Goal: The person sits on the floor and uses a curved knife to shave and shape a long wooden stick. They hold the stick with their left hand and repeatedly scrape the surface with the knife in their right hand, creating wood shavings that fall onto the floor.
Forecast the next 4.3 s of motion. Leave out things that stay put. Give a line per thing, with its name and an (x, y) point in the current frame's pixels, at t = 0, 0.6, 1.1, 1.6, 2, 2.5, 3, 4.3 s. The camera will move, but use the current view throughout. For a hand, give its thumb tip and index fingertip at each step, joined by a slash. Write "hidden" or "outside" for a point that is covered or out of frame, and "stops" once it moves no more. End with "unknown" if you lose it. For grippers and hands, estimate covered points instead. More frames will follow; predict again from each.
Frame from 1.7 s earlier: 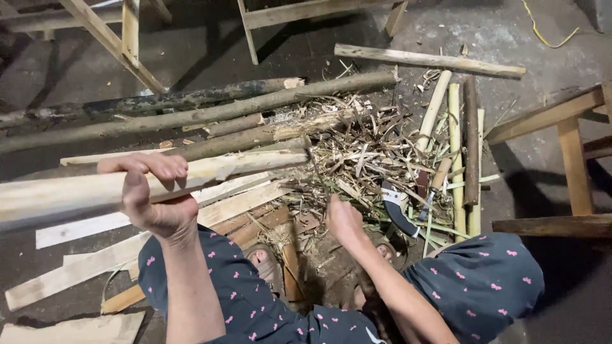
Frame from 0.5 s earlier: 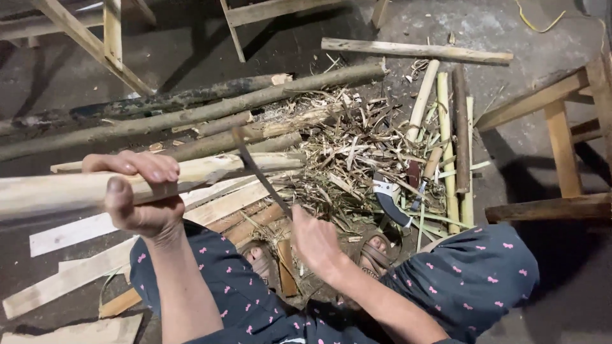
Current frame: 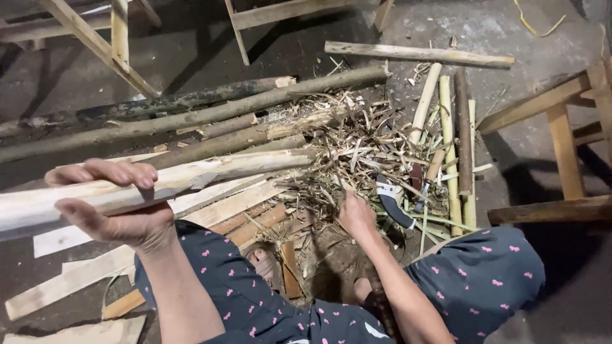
long peeled wooden stick: (158, 185) (144, 168) (152, 176) (153, 178) (157, 176) (164, 170) (151, 166) (154, 154)
curved sickle-like knife: (339, 182) (328, 184) (272, 208) (271, 205) (309, 193) (303, 191) (308, 185) (318, 187)
left hand: (61, 210)/(81, 178) (71, 180)/(93, 150) (89, 164)/(82, 154) (67, 162)/(61, 167) (65, 161)/(68, 163) (81, 159)/(71, 165) (171, 149)/(158, 165) (168, 137)/(116, 159)
right hand: (346, 204)/(348, 199) (334, 206)/(332, 195) (301, 232)/(296, 226) (298, 225)/(295, 216) (329, 216)/(321, 213) (320, 215)/(316, 209) (318, 218)/(320, 206) (326, 213)/(321, 200)

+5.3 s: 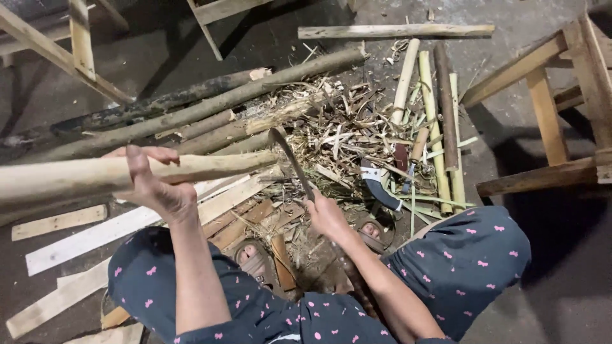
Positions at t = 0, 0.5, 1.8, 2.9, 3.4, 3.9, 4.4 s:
long peeled wooden stick: (122, 173) (148, 196) (114, 240) (108, 231) (108, 236) (116, 190) (106, 210)
curved sickle-like knife: (306, 186) (310, 187) (283, 191) (279, 202) (315, 190) (323, 181) (252, 214)
left hand: (125, 147)/(128, 152) (47, 205)/(55, 204) (90, 252)/(83, 219) (84, 230)/(78, 201) (34, 266)/(10, 229) (65, 185)/(14, 184) (75, 206)/(86, 195)
right hand: (305, 205)/(305, 203) (318, 207)/(319, 190) (304, 216)/(300, 201) (303, 225)/(296, 217) (328, 210)/(327, 197) (327, 203)/(323, 197) (280, 230)/(277, 228)

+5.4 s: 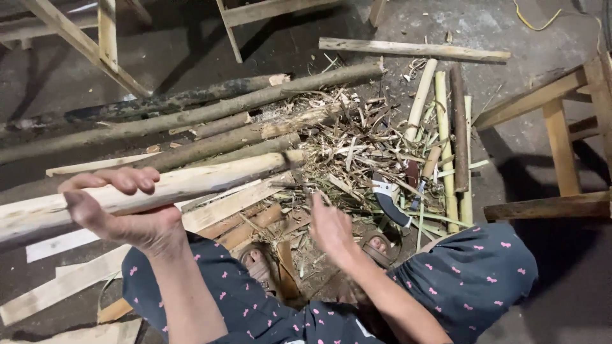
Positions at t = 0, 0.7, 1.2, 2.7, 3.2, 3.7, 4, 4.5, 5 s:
long peeled wooden stick: (158, 191) (154, 179) (166, 197) (162, 199) (164, 199) (140, 212) (161, 208) (151, 212) (130, 218)
curved sickle-like knife: (306, 191) (332, 179) (297, 185) (299, 196) (326, 193) (304, 197) (318, 197) (297, 198) (297, 184)
left hand: (77, 209)/(100, 187) (95, 182)/(97, 166) (87, 225)/(105, 193) (169, 180)/(188, 180) (131, 185)/(150, 190) (142, 190)/(150, 191) (102, 205)/(105, 203) (91, 209)/(89, 206) (139, 198)/(121, 184)
right hand: (322, 217)/(319, 203) (337, 201)/(337, 192) (317, 217)/(313, 199) (311, 222)/(310, 209) (331, 217)/(334, 203) (313, 226)/(312, 212) (328, 204)/(329, 220) (320, 227)/(313, 210) (306, 209)/(310, 204)

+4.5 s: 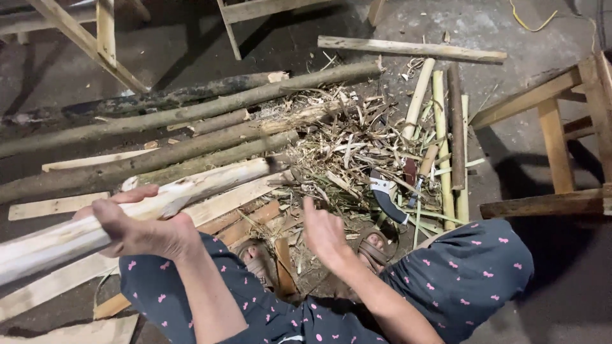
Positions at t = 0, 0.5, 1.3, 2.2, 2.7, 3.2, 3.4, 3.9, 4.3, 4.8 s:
long peeled wooden stick: (153, 207) (133, 214) (163, 214) (153, 214) (170, 191) (161, 196) (167, 195) (167, 207) (177, 194) (180, 198)
curved sickle-like knife: (296, 195) (297, 181) (287, 206) (292, 203) (309, 189) (282, 199) (302, 194) (290, 200) (317, 185) (304, 188)
left hand: (94, 204)/(91, 202) (141, 193)/(124, 180) (124, 208)/(115, 208) (173, 176)/(152, 186) (132, 179)/(93, 175) (199, 164)/(178, 172) (182, 165)/(169, 171) (203, 172)/(143, 186) (142, 177)/(123, 177) (138, 185)/(141, 180)
right hand: (319, 224)/(312, 207) (306, 205)/(309, 201) (314, 234)/(303, 224) (305, 238)/(303, 213) (318, 197)/(314, 230) (297, 225)/(298, 215) (314, 207)/(308, 218) (294, 206)/(285, 227) (322, 213)/(315, 206) (317, 218)/(316, 200)

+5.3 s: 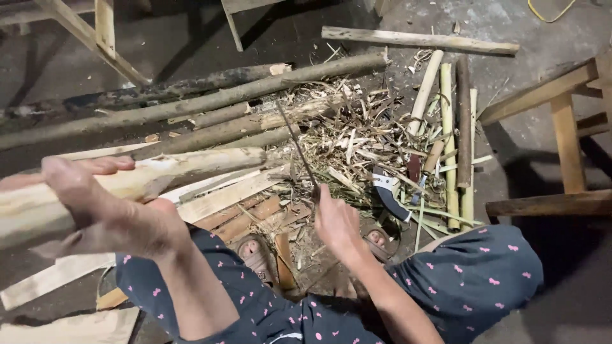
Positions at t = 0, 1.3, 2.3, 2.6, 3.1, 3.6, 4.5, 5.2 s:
long peeled wooden stick: (139, 182) (145, 149) (195, 51) (196, 55) (162, 73) (171, 69) (157, 93) (170, 69)
curved sickle-like knife: (312, 178) (334, 190) (342, 183) (337, 187) (319, 184) (331, 177) (317, 180) (304, 163)
left hand: (46, 167)/(54, 178) (76, 116)/(61, 117) (248, 71)/(216, 43) (227, 81)/(191, 23) (211, 74)/(187, 44) (217, 67)/(188, 56) (195, 79)/(178, 79) (207, 63)/(200, 59)
right hand: (325, 208)/(324, 187) (337, 208)/(337, 206) (338, 204)/(341, 204) (340, 207)/(342, 203) (324, 203)/(325, 195) (334, 196)/(332, 191) (318, 197)/(321, 200) (310, 178)/(308, 170)

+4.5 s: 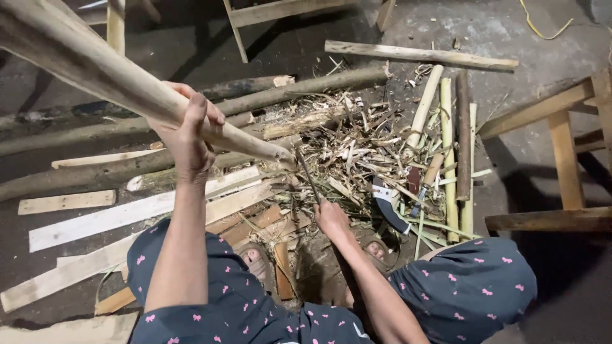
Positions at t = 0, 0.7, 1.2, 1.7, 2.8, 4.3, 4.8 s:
long peeled wooden stick: (163, 103) (177, 81) (175, 75) (159, 78) (124, 141) (182, 70) (196, 43)
curved sickle-like knife: (315, 191) (303, 174) (302, 158) (298, 165) (329, 181) (383, 196) (398, 217)
left hand: (200, 91)/(184, 91) (213, 76)/(206, 73) (201, 64)/(198, 61) (187, 68)/(185, 66) (149, 121)/(122, 114) (262, 83)/(247, 90) (229, 33)/(216, 35)
right hand: (315, 208)/(318, 212) (308, 189)/(306, 181) (304, 174)/(303, 168) (301, 181)/(301, 165) (325, 197)/(331, 189) (380, 219)/(369, 217) (395, 243)/(387, 227)

